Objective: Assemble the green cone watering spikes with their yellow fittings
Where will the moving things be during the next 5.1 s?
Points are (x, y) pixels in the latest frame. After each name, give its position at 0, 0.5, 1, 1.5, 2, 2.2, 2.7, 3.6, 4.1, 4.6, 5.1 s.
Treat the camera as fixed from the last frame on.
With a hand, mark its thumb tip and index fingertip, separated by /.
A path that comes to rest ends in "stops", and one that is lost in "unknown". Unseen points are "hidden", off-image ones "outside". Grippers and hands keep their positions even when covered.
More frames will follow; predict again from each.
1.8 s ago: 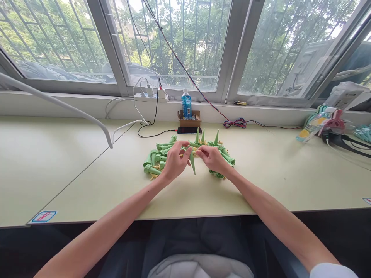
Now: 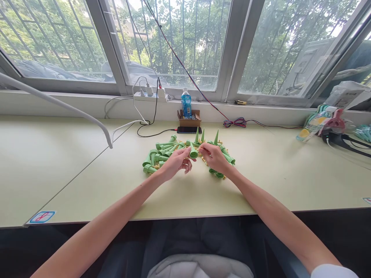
left hand: (193, 147)/(194, 156) (196, 155)/(196, 155) (195, 151)/(192, 151) (196, 148)/(196, 163) (198, 155)/(192, 162) (197, 156)/(193, 161) (198, 155)/(192, 154) (195, 148)/(194, 158) (197, 156)/(196, 154) (196, 153)/(193, 147) (195, 147)/(197, 161)

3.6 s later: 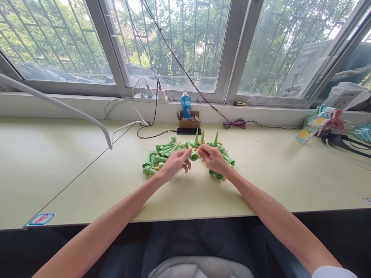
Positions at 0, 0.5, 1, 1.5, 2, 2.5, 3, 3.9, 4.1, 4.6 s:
left hand: (195, 149)/(193, 159) (197, 157)/(196, 155) (195, 154)/(192, 148) (194, 148)/(196, 163) (196, 150)/(195, 164) (198, 158)/(193, 160) (198, 158)/(190, 152) (194, 148)/(194, 159) (195, 152)/(196, 158) (197, 154)/(197, 152)

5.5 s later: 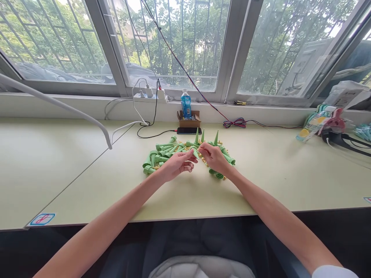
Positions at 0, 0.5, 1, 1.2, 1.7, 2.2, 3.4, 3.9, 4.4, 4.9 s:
left hand: (195, 150)/(197, 160) (199, 159)/(189, 161) (198, 159)/(193, 156) (198, 158)/(190, 161) (197, 156)/(197, 161) (189, 146)/(199, 162) (199, 158)/(198, 153) stops

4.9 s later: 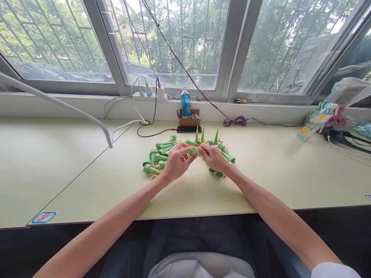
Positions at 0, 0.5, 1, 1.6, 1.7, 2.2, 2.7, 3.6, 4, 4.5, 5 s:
left hand: (198, 156)/(198, 153) (199, 155)/(197, 153) (187, 141)/(187, 163) (195, 149)/(194, 165) (196, 150)/(194, 165) (197, 154)/(193, 160) (196, 149)/(193, 162) (198, 156)/(196, 154) (200, 156)/(197, 152) (199, 155)/(195, 152) (200, 155)/(200, 165)

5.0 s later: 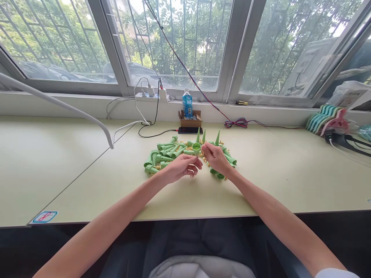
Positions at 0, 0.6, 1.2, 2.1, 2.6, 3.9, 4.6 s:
green cone watering spike with yellow fitting: (197, 148) (196, 150) (198, 155) (197, 152) (196, 151) (197, 153) (198, 159)
left hand: (201, 156)/(201, 166) (192, 145)/(203, 162) (197, 151)/(200, 158) (200, 160)/(202, 151) (198, 158)/(200, 149) (196, 148)/(202, 167) (202, 158)/(202, 158)

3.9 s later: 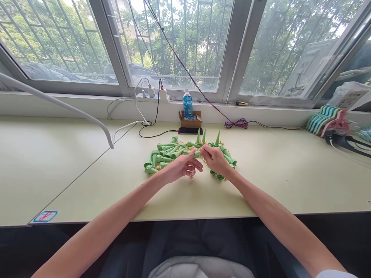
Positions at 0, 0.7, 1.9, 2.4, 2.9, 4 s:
left hand: (196, 149)/(202, 168) (202, 159)/(202, 158) (198, 158)/(192, 159) (194, 147)/(201, 169) (197, 149)/(201, 164) (202, 158)/(196, 164)

